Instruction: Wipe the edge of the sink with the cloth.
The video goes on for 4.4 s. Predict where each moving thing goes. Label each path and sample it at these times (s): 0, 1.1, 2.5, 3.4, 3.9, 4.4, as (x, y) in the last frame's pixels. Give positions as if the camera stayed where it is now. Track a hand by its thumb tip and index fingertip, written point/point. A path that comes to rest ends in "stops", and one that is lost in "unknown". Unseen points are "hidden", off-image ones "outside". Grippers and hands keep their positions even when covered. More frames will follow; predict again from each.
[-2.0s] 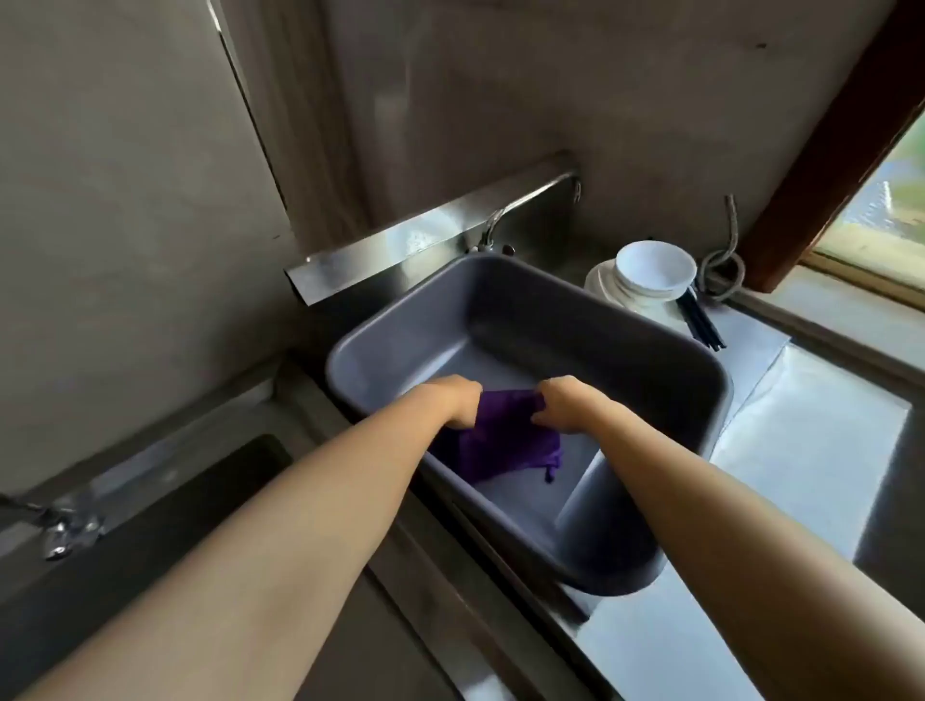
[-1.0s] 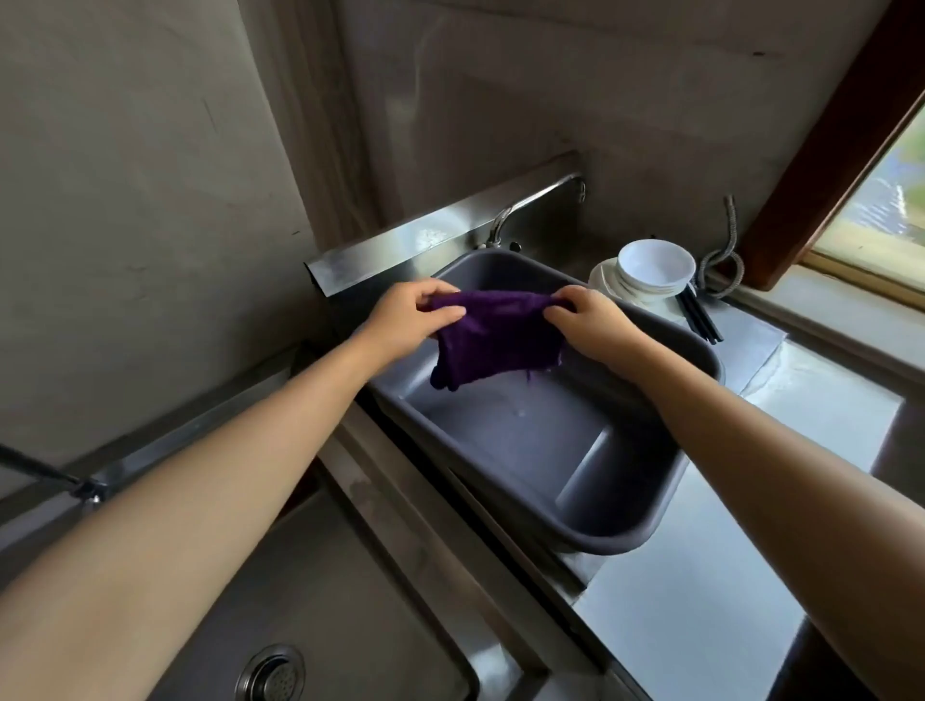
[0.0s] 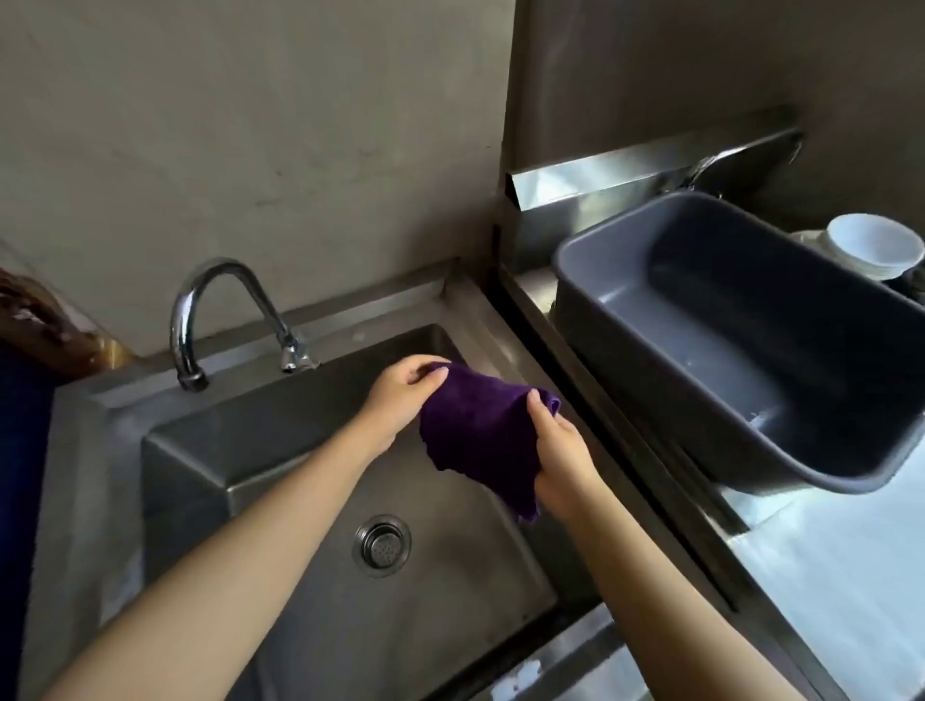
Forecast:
purple cloth: (481, 431) (527, 403) (454, 304) (558, 428) (613, 513) (627, 573)
left hand: (445, 371)/(455, 363) (464, 416)/(479, 356) (436, 352)/(415, 314) (499, 393)/(497, 365) (541, 455)/(538, 421) (562, 498)/(563, 456)
right hand: (522, 390)/(509, 399) (492, 428)/(504, 403) (434, 320)/(434, 296) (537, 447)/(542, 424) (579, 541)/(590, 501) (590, 602)/(599, 552)

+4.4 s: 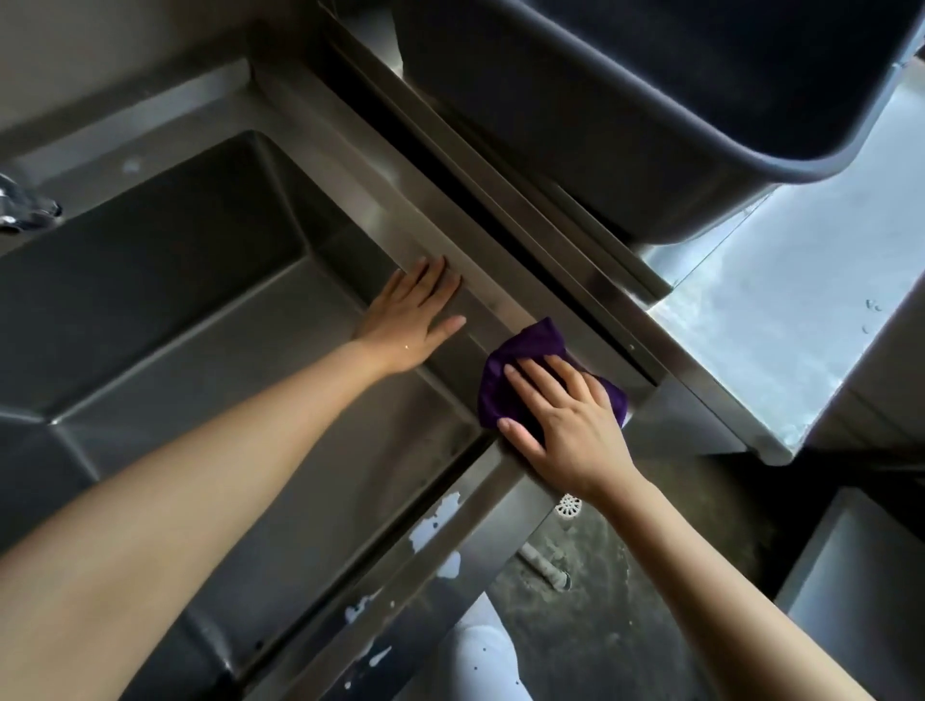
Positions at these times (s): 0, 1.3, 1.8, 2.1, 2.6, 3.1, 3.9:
purple cloth: (541, 376) (375, 610) outside (319, 666) outside outside outside
left hand: (460, 315)/(454, 268) outside/(219, 675) outside outside outside outside outside
right hand: (503, 415)/(509, 364) (346, 673)/(342, 615) outside outside/(306, 667) outside outside outside

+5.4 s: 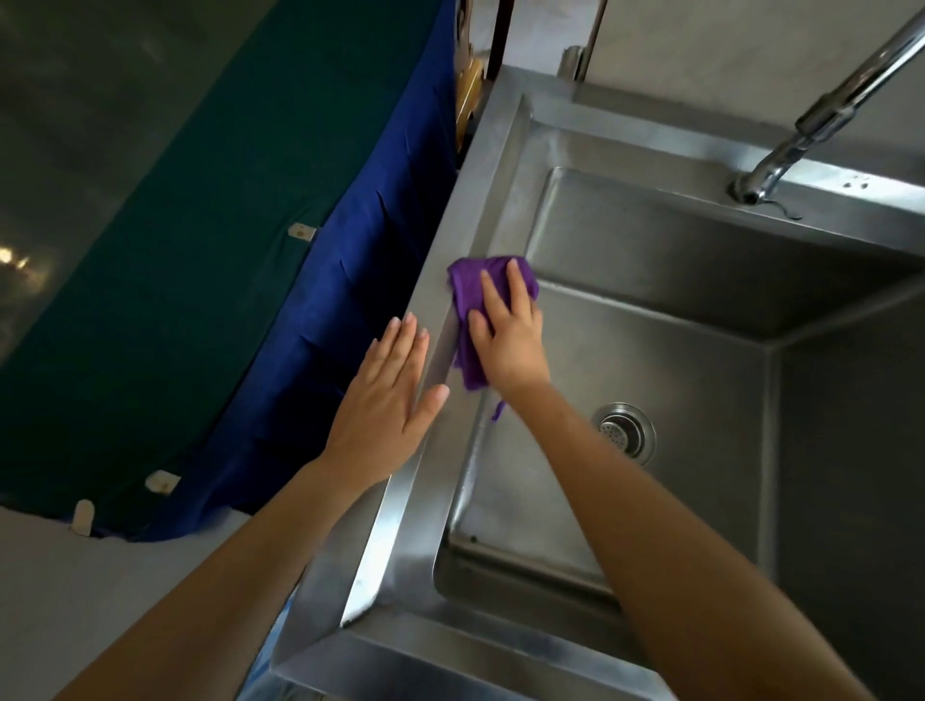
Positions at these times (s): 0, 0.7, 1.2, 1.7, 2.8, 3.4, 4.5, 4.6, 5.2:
purple cloth: (488, 304) (509, 251) (589, 212) (578, 143) (594, 329) (918, 350) (856, 196) (873, 206) (870, 204)
left hand: (445, 382)/(419, 326) (502, 274)/(464, 235) (511, 230)/(479, 193) (517, 224)/(481, 192) (560, 276)/(533, 255) (822, 255)/(762, 271) (798, 257)/(805, 195) (798, 258)/(808, 195) (800, 270)/(813, 197)
right hand: (472, 309)/(482, 271) (520, 250)/(514, 230) (601, 205)/(603, 181) (556, 150)/(566, 125) (608, 312)/(596, 285) (910, 300)/(870, 298) (839, 228)/(838, 197) (862, 241)/(859, 210) (854, 247)/(860, 212)

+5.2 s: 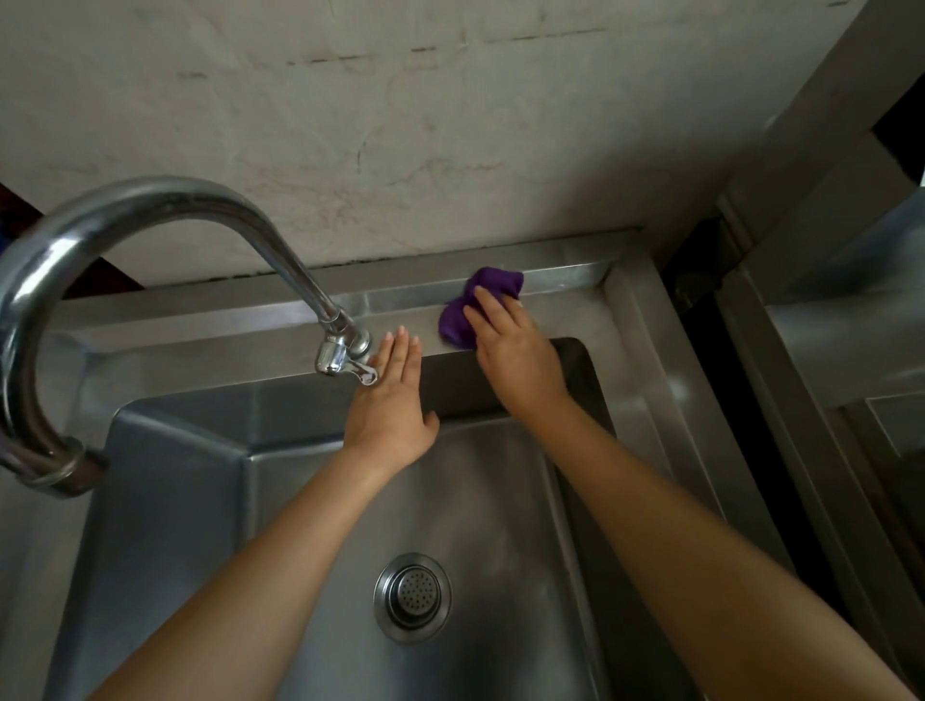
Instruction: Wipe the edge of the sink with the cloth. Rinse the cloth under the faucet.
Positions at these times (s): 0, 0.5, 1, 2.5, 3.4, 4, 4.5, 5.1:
purple cloth: (478, 304) (469, 267) (579, 298) (303, 541) (291, 526) (298, 510) (311, 489) (311, 489)
small chrome faucet handle: (363, 371) (363, 371) (363, 371) (351, 360) (340, 373) (344, 371) (365, 364) (365, 364)
left hand: (436, 403)/(412, 327) (437, 405)/(411, 327) (434, 411)/(408, 330) (277, 525)/(285, 514) (264, 517)/(272, 510) (273, 501)/(283, 491) (287, 479)/(291, 474) (276, 446)/(304, 450)
right hand: (485, 350)/(477, 312) (463, 297)/(454, 257) (576, 321)/(583, 288) (332, 345)/(352, 373) (314, 354)/(337, 385) (316, 352)/(340, 374) (398, 413)/(402, 438) (317, 476)/(335, 464)

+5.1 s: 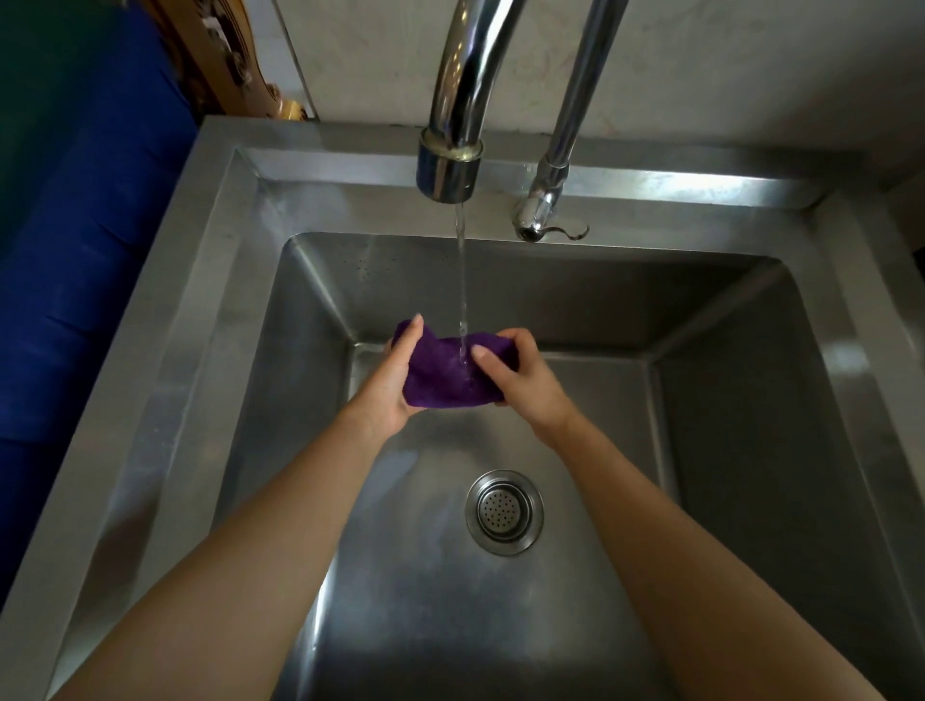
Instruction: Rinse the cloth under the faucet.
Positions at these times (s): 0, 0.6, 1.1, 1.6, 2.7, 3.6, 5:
purple cloth: (454, 369) (467, 363) (458, 363) (460, 374) (479, 367) (482, 366) (462, 371)
left hand: (426, 318)/(438, 335) (448, 314)/(445, 315) (437, 313)/(449, 328) (419, 352)/(432, 341) (430, 339)/(444, 336) (453, 343)/(466, 329) (434, 342)/(459, 335)
right hand: (474, 352)/(489, 346) (497, 321)/(489, 336) (484, 311)/(479, 338) (491, 344)/(488, 331) (526, 323)/(518, 348) (610, 205)/(551, 248) (566, 225)/(550, 251)

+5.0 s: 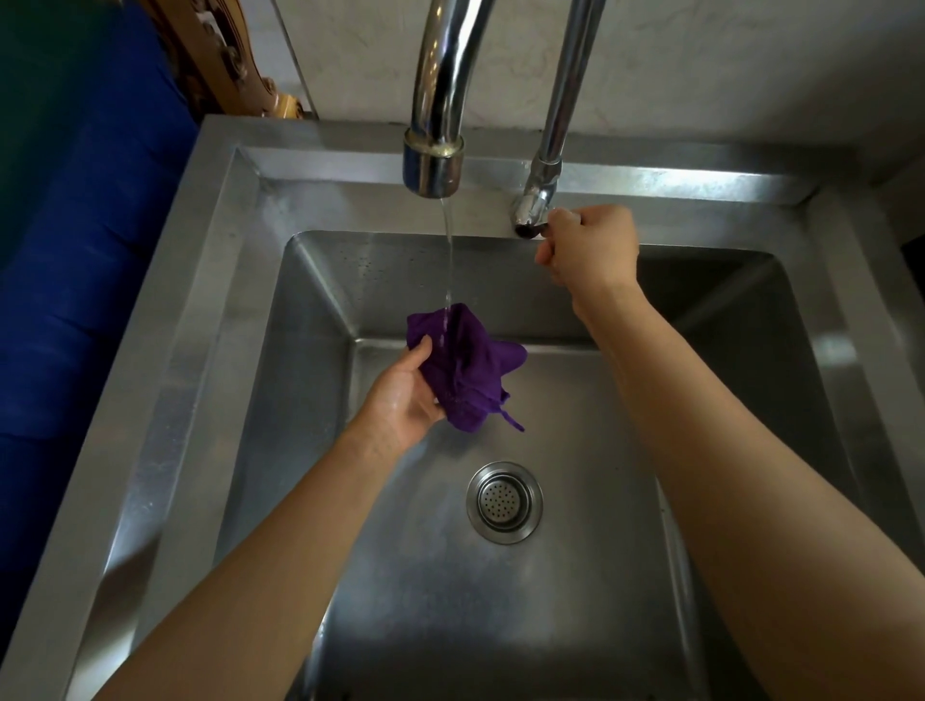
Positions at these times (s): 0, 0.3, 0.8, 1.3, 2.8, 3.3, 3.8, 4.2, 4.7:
purple cloth: (462, 366) (460, 368) (468, 367) (454, 382) (465, 386) (444, 376) (468, 359) (456, 372) (453, 381)
left hand: (435, 337)/(459, 331) (434, 341)/(455, 335) (446, 342)/(465, 339) (438, 333)/(462, 345) (443, 342)/(469, 370) (428, 324)/(443, 346) (444, 326)/(460, 338) (441, 328)/(447, 334) (430, 326)/(472, 341)
right hand: (564, 222)/(548, 249) (563, 219)/(547, 247) (549, 296)/(513, 326) (436, 330)/(458, 343) (471, 325)/(470, 355) (436, 360)/(440, 338) (481, 300)/(477, 316) (468, 372)/(458, 348) (454, 340)/(463, 339)

